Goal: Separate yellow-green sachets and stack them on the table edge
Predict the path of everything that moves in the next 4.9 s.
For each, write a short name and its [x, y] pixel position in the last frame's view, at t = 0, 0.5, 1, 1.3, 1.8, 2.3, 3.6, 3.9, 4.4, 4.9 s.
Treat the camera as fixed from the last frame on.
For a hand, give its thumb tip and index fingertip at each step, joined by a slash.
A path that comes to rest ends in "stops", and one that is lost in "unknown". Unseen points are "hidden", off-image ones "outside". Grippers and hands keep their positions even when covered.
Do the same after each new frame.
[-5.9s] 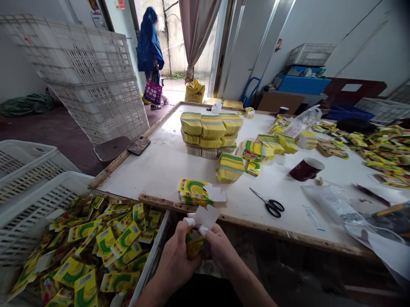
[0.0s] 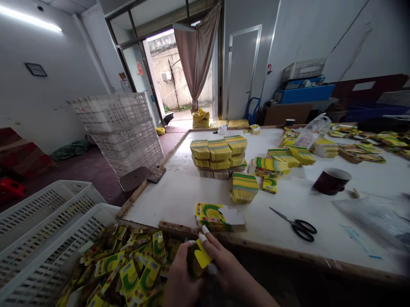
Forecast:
yellow-green carton: [216, 214] [216, 214] [208, 211] [208, 212] [198, 227] [181, 254] [216, 264] [212, 263] [208, 261] [202, 262]
left hand: [203, 265]/[196, 243] [202, 262]/[192, 234] [189, 255]/[178, 236] [205, 257]/[198, 237] [184, 253]/[188, 231] [165, 250]/[186, 245] [218, 284]/[209, 247] [213, 280]/[209, 249] [206, 276]/[202, 247] [208, 273]/[201, 251]
right hand: [207, 259]/[197, 237] [210, 263]/[203, 238] [226, 223]/[218, 208] [226, 223]/[219, 208] [213, 248]/[210, 219] [193, 297]/[188, 260] [209, 254]/[202, 239] [209, 259]/[204, 234] [213, 264]/[203, 236] [213, 276]/[205, 259]

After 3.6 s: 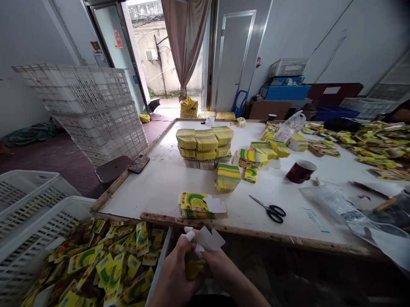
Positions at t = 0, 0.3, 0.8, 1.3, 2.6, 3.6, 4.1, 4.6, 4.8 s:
yellow-green carton: [199, 253] [195, 253] [190, 251] [185, 252] hidden hidden hidden hidden hidden
yellow-green carton: [198, 202] [198, 202] [198, 202] [198, 202] [169, 240] [196, 249] [189, 253] [188, 251] [187, 244]
left hand: [200, 269]/[192, 236] [195, 266]/[193, 238] [189, 264]/[186, 237] [190, 261]/[184, 241] unknown
right hand: [192, 244]/[186, 229] [192, 248]/[189, 224] [196, 252]/[187, 226] [195, 263]/[188, 249] [174, 271]/[178, 244] [199, 243]/[202, 217] [191, 265]/[183, 233] [197, 260]/[189, 255] [192, 252]/[188, 223]

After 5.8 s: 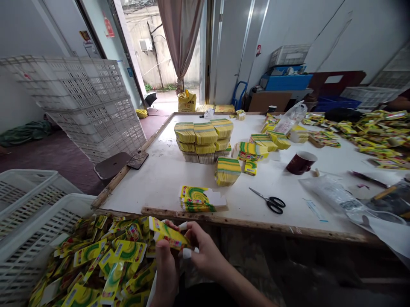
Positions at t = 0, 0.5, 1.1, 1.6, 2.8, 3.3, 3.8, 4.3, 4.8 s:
yellow-green carton: [170, 235] [186, 240] [199, 245] [193, 243] hidden hidden hidden hidden hidden
yellow-green carton: [198, 196] [198, 196] [198, 196] [198, 196] [195, 197] [180, 223] [164, 238] [185, 233] [201, 243]
left hand: [160, 237]/[172, 226] [180, 263]/[170, 218] [204, 259]/[193, 232] [195, 250]/[186, 226] [161, 240]/[146, 230] [173, 240]/[164, 220] [151, 237]/[168, 227] [171, 245]/[172, 229] [203, 257]/[196, 229]
right hand: [180, 259]/[179, 234] [196, 240]/[188, 246] [191, 240]/[187, 226] [198, 250]/[186, 224] [208, 205]/[203, 192] [194, 239]/[195, 214] [177, 276]/[177, 242] [201, 235]/[197, 234] [200, 237]/[202, 211]

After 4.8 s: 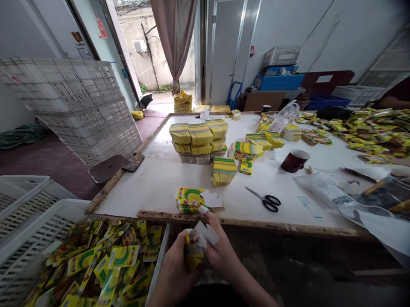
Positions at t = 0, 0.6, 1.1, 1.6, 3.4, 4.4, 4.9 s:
yellow-green carton: [197, 246] [190, 254] [187, 248] [185, 248] [113, 253] stops
yellow-green carton: [194, 198] [194, 198] [194, 198] [194, 198] [201, 204] [182, 224] [191, 242]
left hand: [200, 260]/[193, 232] [195, 254]/[185, 229] [191, 258]/[184, 230] [189, 258]/[182, 229] unknown
right hand: [196, 239]/[198, 213] [193, 251]/[181, 230] [195, 256]/[188, 252] [189, 259]/[185, 235] [208, 221]/[212, 199] [198, 232]/[193, 231] [201, 240]/[196, 217]

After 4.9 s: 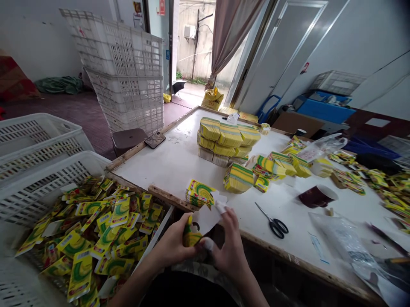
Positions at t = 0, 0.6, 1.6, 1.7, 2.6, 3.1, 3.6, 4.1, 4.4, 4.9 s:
yellow-green carton: [197, 229] [195, 233] [171, 206] [153, 201] hidden hidden hidden hidden hidden hidden
yellow-green carton: [203, 193] [203, 193] [203, 193] [203, 193] [175, 219] [193, 213] [192, 219] [201, 230] [211, 243] [208, 237]
left hand: [200, 246]/[201, 217] [199, 245]/[200, 217] [177, 217]/[160, 198] [168, 213]/[142, 198] [162, 210]/[177, 208] [184, 215]/[189, 213] [178, 210]/[182, 208] [198, 249]/[201, 222] [206, 259]/[207, 227] [202, 254]/[209, 229]
right hand: [207, 231]/[209, 209] [197, 239]/[195, 215] [209, 213]/[216, 193] [214, 205]/[218, 190] [175, 252]/[182, 219] [193, 232]/[195, 221] [201, 233]/[196, 228] [205, 239]/[208, 220] [205, 232]/[203, 215] [200, 247]/[204, 213]

